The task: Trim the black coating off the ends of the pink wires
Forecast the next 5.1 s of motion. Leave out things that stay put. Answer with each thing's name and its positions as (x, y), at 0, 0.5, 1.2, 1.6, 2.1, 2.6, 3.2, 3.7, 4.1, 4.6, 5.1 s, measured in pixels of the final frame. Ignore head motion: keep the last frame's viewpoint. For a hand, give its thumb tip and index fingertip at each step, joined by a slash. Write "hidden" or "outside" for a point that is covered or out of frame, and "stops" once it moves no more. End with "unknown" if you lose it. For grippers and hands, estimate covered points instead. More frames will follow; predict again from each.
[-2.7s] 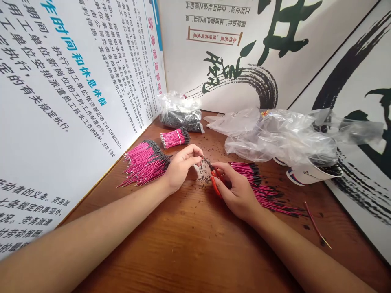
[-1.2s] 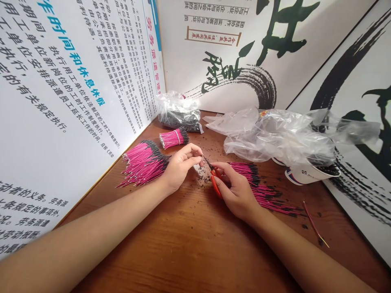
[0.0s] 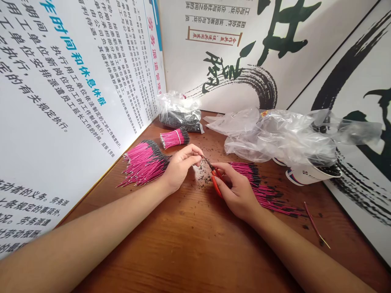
red-handled scissors: (214, 175) (214, 175) (215, 175) (216, 174) (215, 175) (214, 175) (217, 174) (216, 182) (202, 254) (202, 240) (209, 222)
pink wire with black tip: (201, 157) (200, 157) (200, 157) (201, 158) (201, 158) (201, 158) (204, 161) (183, 171) (166, 179) stops
left hand: (201, 158)/(202, 158) (202, 158)/(202, 158) (202, 158)/(201, 157) (202, 159)/(201, 156) (202, 159)/(201, 156) (202, 159)/(202, 157) (206, 162)/(206, 163) (174, 159)/(169, 163) (246, 203)/(245, 203) (245, 200)/(246, 203) (229, 170)/(229, 169)
right hand: (215, 178)/(209, 167) (214, 178)/(209, 167) (214, 179)/(210, 168) (215, 177)/(210, 167) (215, 178)/(210, 166) (214, 178)/(209, 168) (217, 176)/(213, 166) (217, 191)/(213, 173) (204, 257)/(187, 252) (208, 244)/(190, 230) (213, 225)/(201, 216)

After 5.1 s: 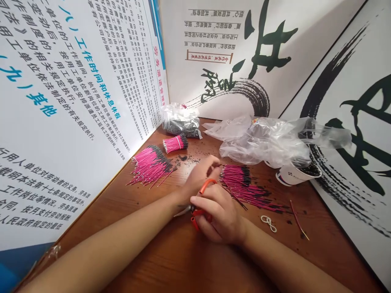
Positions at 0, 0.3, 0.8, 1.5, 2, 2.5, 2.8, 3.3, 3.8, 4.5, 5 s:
red-handled scissors: (197, 207) (208, 176) stops
pink wire with black tip: (217, 166) (194, 163) stops
left hand: (219, 170)/(220, 169) (194, 165)/(195, 168) (193, 161)/(196, 164) (194, 162)/(197, 164) (193, 161)/(197, 165) (193, 161)/(197, 165) (192, 160)/(196, 165) (193, 161)/(197, 165) (192, 160)/(195, 167) stops
right hand: (201, 211)/(189, 200) (209, 180)/(206, 167) (207, 179)/(203, 168) (207, 179)/(202, 169) (208, 179)/(204, 169) (208, 180)/(202, 170) stops

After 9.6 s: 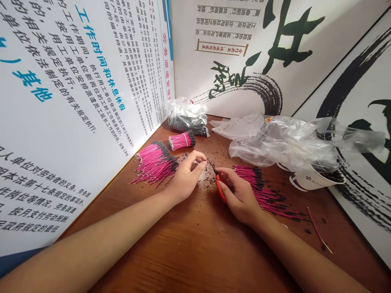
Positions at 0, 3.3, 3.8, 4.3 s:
red-handled scissors: (218, 179) (223, 192) stops
pink wire with black tip: (203, 162) (223, 182) (209, 177) (202, 166)
left hand: (206, 163)/(205, 164) (224, 183)/(226, 184) (212, 178)/(213, 180) (206, 165)/(207, 166)

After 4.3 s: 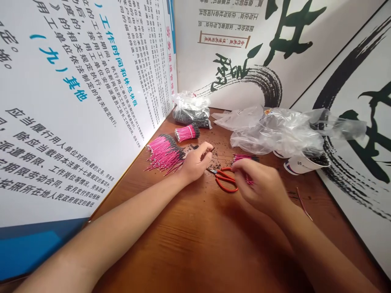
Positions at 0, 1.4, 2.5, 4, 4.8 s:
red-handled scissors: (223, 177) (223, 167) stops
right hand: (232, 172)/(230, 170) (223, 169)/(225, 168) stops

